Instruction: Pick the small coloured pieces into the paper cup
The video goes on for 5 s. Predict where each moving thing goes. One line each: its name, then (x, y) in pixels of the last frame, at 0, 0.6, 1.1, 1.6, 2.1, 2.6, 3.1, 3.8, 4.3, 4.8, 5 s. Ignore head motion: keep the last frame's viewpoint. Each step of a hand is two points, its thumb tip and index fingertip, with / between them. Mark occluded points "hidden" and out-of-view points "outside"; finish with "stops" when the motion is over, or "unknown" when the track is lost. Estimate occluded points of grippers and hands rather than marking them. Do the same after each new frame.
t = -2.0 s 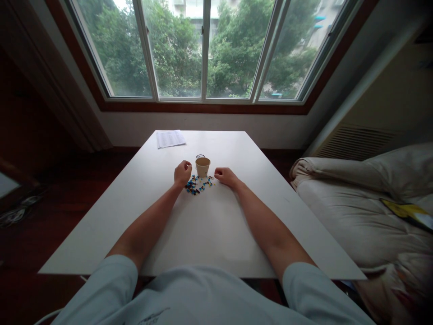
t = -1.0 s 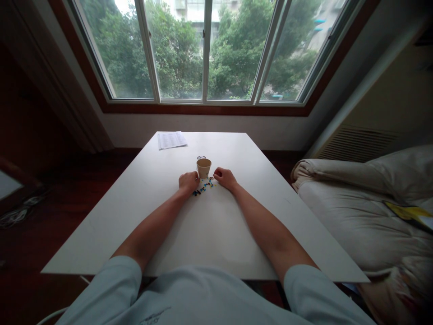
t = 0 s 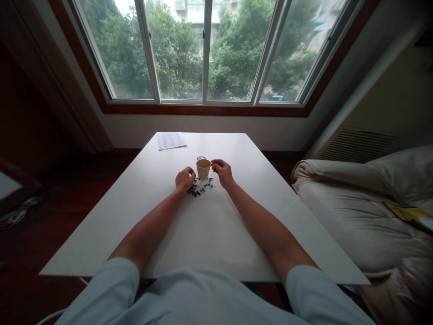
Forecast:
small coloured piece: (194, 173) (191, 169) (191, 167) (196, 162) hidden hidden hidden hidden hidden hidden hidden
small coloured piece: hidden hidden hidden hidden (212, 176) (217, 173) (216, 173) (216, 172) (216, 171) (214, 168) (214, 165)
left hand: (194, 174)/(194, 173) (191, 172)/(192, 171) (189, 170)/(191, 168) (193, 168)/(197, 162) (197, 171)/(201, 165) (207, 182)/(209, 181) (203, 181)/(207, 183) (205, 182)/(208, 181) (203, 183)/(206, 181) stops
right hand: (213, 165)/(212, 163) (213, 162)/(210, 158) (213, 179)/(211, 179) (213, 181)/(210, 181) (215, 177)/(213, 177) (219, 173)/(217, 172) (218, 174)/(217, 173) (219, 173)/(217, 172) (219, 173)/(218, 171) (216, 170)/(214, 169) (217, 167)/(215, 166)

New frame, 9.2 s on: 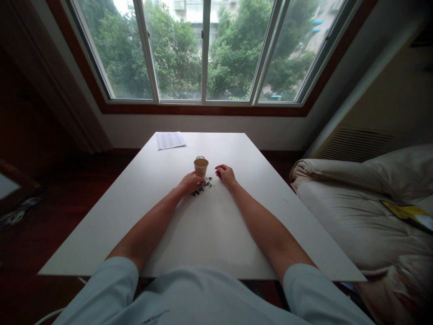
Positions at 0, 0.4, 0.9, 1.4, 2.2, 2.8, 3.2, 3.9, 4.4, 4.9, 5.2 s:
small coloured piece: hidden hidden hidden hidden hidden (205, 172) (192, 161) (196, 160) hidden hidden hidden
left hand: (202, 185)/(207, 183) (203, 185)/(206, 184) (201, 183)/(205, 183) (201, 184)/(203, 185) (201, 183)/(202, 184) (205, 174)/(205, 174) (193, 161)/(193, 161) (197, 163)/(198, 161) (194, 167)/(197, 167) (201, 178)/(201, 179) (196, 180)/(197, 181)
right hand: (218, 170)/(217, 170) (218, 170)/(216, 170) (218, 170)/(216, 170) (218, 170)/(216, 170) (218, 170)/(216, 170) (217, 170)/(216, 170) (218, 170)/(215, 170) (217, 171)/(215, 171) (213, 180)/(211, 179) stops

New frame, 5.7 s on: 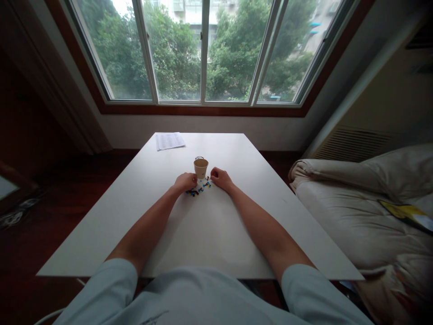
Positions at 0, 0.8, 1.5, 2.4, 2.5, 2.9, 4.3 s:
left hand: (195, 183)/(195, 183) (195, 181)/(197, 182) (196, 186)/(197, 183) (197, 184)/(201, 184) (198, 184)/(201, 184) (199, 184)/(201, 185) (198, 171)/(198, 171)
right hand: (214, 178)/(212, 177) (212, 180)/(210, 179) (211, 180)/(211, 180) (214, 176)/(212, 175) (214, 176)/(212, 175) (213, 176)/(212, 175) (216, 164)/(213, 163)

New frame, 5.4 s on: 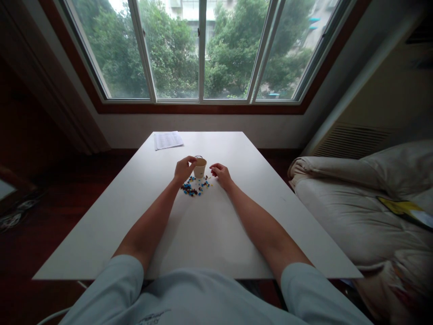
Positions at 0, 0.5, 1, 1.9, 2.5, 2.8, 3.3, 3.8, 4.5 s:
left hand: (195, 163)/(197, 162) (196, 181)/(197, 181) (195, 182)/(197, 183) (189, 168)/(189, 167) (186, 168)/(188, 165) (187, 166)/(189, 161) (196, 172)/(199, 160) (196, 174)/(199, 161) (190, 171)/(191, 161)
right hand: (213, 169)/(211, 169) (204, 182)/(202, 181) (204, 183)/(202, 182) (210, 172)/(209, 170) (210, 172)/(209, 170) (210, 172)/(209, 170) (209, 172)/(208, 170) (209, 171)/(209, 169) (212, 163)/(211, 161)

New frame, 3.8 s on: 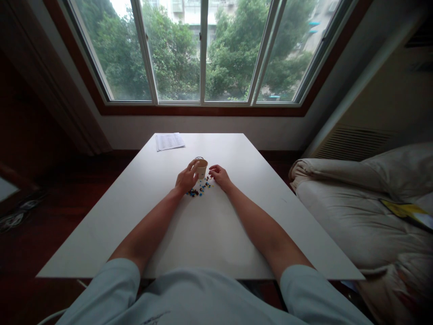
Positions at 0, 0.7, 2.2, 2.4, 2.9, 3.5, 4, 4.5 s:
left hand: (198, 175)/(201, 162) (192, 172)/(192, 163) (183, 170)/(186, 169) (183, 171)/(186, 169) (183, 171)/(186, 170) (188, 176)/(187, 178) (185, 183)/(186, 183) (185, 186)/(183, 185)
right hand: (210, 173)/(211, 170) (214, 165)/(212, 162) (193, 190)/(190, 191) (193, 190)/(189, 192) (195, 188)/(191, 189) (200, 185)/(195, 185) stops

